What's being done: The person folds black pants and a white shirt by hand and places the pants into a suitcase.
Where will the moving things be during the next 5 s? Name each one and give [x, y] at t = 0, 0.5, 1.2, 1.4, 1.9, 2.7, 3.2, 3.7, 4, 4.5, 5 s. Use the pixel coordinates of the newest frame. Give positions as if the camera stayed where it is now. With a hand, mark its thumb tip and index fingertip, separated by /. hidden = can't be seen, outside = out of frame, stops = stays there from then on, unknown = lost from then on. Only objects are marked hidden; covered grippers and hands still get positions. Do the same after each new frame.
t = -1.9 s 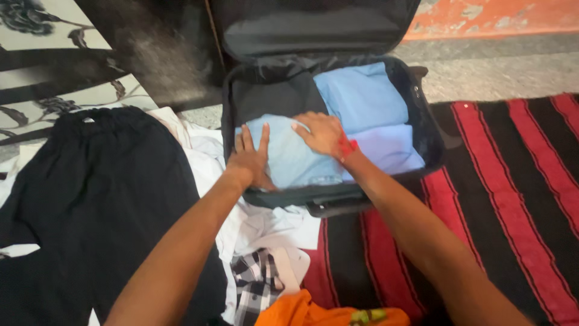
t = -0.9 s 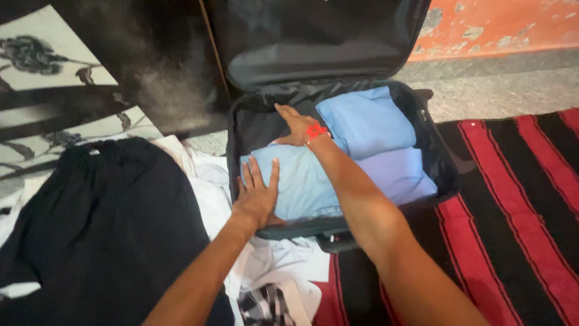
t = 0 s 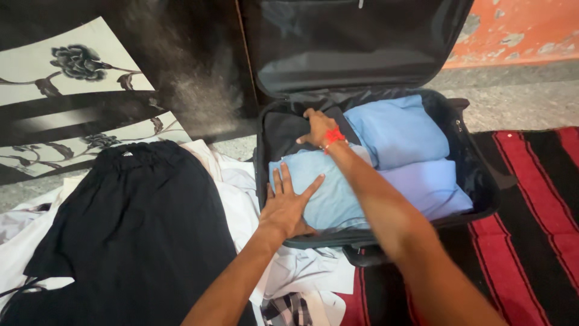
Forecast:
black pants: [136, 240] [136, 240] [136, 240] [136, 240] [136, 240] [136, 240] [136, 240] [136, 240] [136, 240] [136, 240] [128, 312]
left hand: [313, 238]/[322, 175] [316, 236]/[322, 175] [317, 236]/[321, 175] [311, 234]/[320, 178] [310, 236]/[314, 166] [307, 240]/[312, 170] [307, 240]/[312, 169] [298, 229]/[315, 163] [303, 203]/[308, 161] [244, 296]/[218, 280] [220, 285]/[214, 288]
right hand: [298, 142]/[306, 113] [288, 145]/[288, 130] [306, 145]/[309, 127] [320, 187]/[322, 154] [345, 151]/[338, 132] [381, 139]/[385, 121] [379, 125]/[389, 106] [327, 202]/[329, 154] [327, 191]/[347, 145] [376, 275]/[378, 248] [375, 296]/[374, 275]

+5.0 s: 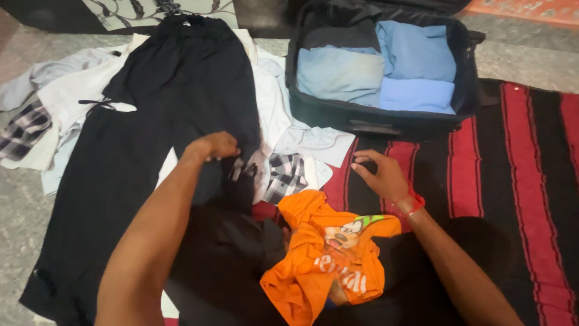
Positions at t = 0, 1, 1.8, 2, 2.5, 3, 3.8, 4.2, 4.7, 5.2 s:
black pants: [172, 131] [208, 154] [235, 161] [262, 158] [275, 161] [299, 164] [288, 158] [288, 154] [274, 166] [293, 169]
left hand: [236, 151]/[230, 155] [292, 140]/[286, 139] [231, 177]/[207, 175] [253, 170]/[242, 172] [322, 145]/[325, 153] [270, 119]/[250, 109] [180, 129]/[177, 132] [174, 147]/[162, 154] [196, 160]/[167, 155] [162, 166]/[151, 163]
right hand: [354, 166]/[358, 154] [328, 201]/[326, 194] [347, 177]/[345, 174] [346, 170]/[343, 170] [314, 200]/[323, 191] [316, 195]/[321, 184] [371, 165]/[373, 150] [390, 129]/[410, 106] [364, 193]/[364, 167] [447, 130]/[479, 131]

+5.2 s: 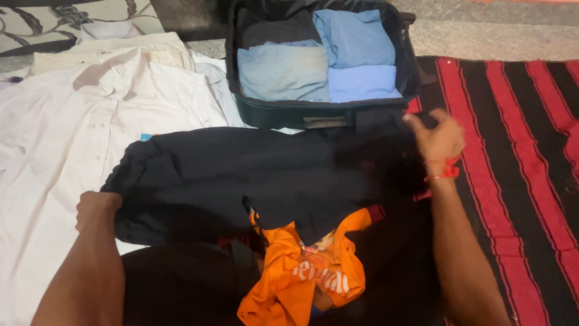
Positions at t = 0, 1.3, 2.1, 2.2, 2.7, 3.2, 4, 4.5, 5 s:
black pants: [262, 181] [259, 139] [252, 156] [252, 152] [255, 148] [257, 145] [255, 138] [256, 134] [256, 143]
left hand: [115, 202]/[100, 201] [157, 95]/[150, 98] [153, 186]/[127, 172] [146, 183]/[122, 176] [152, 205]/[133, 198] [129, 187]/[117, 191] [115, 166]/[68, 168] [239, 203]/[245, 184] [215, 203]/[224, 206]
right hand: [406, 116]/[435, 112] [439, 75]/[476, 50] [409, 107]/[409, 109] [416, 100]/[422, 96] [448, 83]/[455, 75] [369, 191]/[369, 173] [397, 171]/[401, 170] [377, 161]/[371, 155] [458, 115]/[471, 120]

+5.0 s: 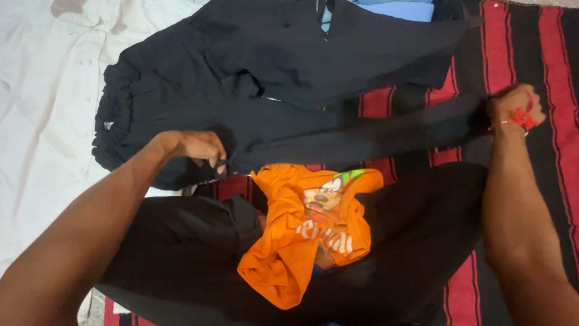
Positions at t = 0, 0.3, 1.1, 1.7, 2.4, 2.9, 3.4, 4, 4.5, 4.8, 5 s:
black pants: [262, 100] [262, 104] [274, 103] [279, 108] [276, 117] [272, 110] [272, 106] [282, 95] [287, 102] [282, 96] [280, 99]
left hand: [213, 165]/[223, 168] [224, 168]/[233, 164] [255, 190]/[259, 168] [252, 182]/[248, 178] [237, 155]/[228, 141] [237, 120]/[231, 117] [243, 103]/[235, 95] [174, 20]/[173, 2] [211, 30]/[208, 8] [182, 9]/outside [170, 19]/[151, 0]
right hand: [500, 85]/[514, 92] [480, 96]/[500, 110] [514, 90]/[521, 100] [473, 147]/[483, 153] [511, 143]/[526, 150] [458, 106]/[482, 89] [450, 104]/[456, 102] unknown

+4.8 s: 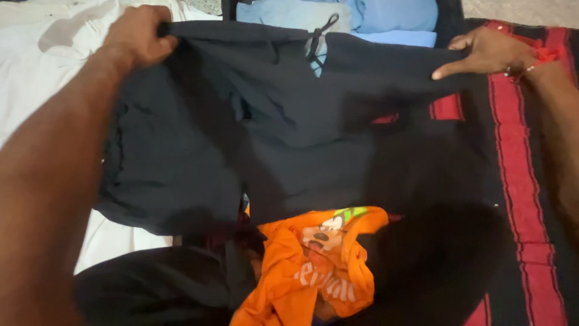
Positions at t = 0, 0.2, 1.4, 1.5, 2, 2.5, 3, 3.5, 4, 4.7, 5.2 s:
black pants: [280, 127] [278, 132] [276, 172] [281, 174] [290, 171] [279, 174] [280, 181] [275, 178] [271, 165] [267, 159] [264, 162]
left hand: [176, 44]/[169, 27] [162, 59]/[143, 40] [169, 212]/[157, 203] [169, 214]/[157, 204] [169, 211]/[157, 201] [122, 172]/[114, 176] [98, 174]/[78, 176] [76, 191]/[70, 169] [66, 158]/[71, 164] [86, 174]/[66, 180] [160, 137]/[148, 115]
right hand: [440, 81]/[456, 52] [465, 99]/[475, 64] [487, 175]/[489, 175] [499, 182]/[499, 182] [496, 192]/[511, 190] [467, 126]/[474, 122] [482, 126]/[487, 123] [467, 127]/[485, 126] [462, 124]/[481, 127] [461, 152]/[487, 154] [458, 175]/[478, 157]

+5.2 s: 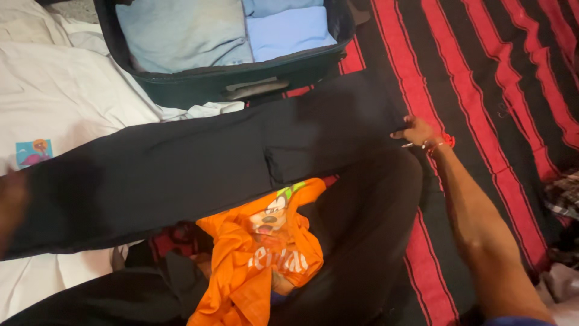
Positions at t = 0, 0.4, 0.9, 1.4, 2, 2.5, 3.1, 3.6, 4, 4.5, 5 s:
black pants: [208, 163] [215, 163] [219, 156] [220, 160] [219, 155] [206, 159] [216, 166] [211, 162] [222, 167] [229, 167] [223, 170]
left hand: [60, 165]/[38, 143] [277, 167]/[280, 144] [183, 127]/[182, 108] [168, 141]/[180, 124] [164, 160]/[162, 134] [71, 192]/[86, 150] [85, 201]/[88, 163] [256, 171]/[260, 155] [284, 149]/[287, 117] [351, 121]/[350, 89] [354, 135]/[368, 116]
right hand: [391, 134]/[405, 115] [399, 131]/[411, 120] [386, 91]/[386, 75] [373, 88]/[367, 76] [375, 106]/[365, 94] [385, 96]/[383, 86] [381, 102]/[395, 103] [381, 104]/[395, 97] [392, 138]/[405, 141] [390, 133]/[397, 129] [380, 102]/[390, 118]

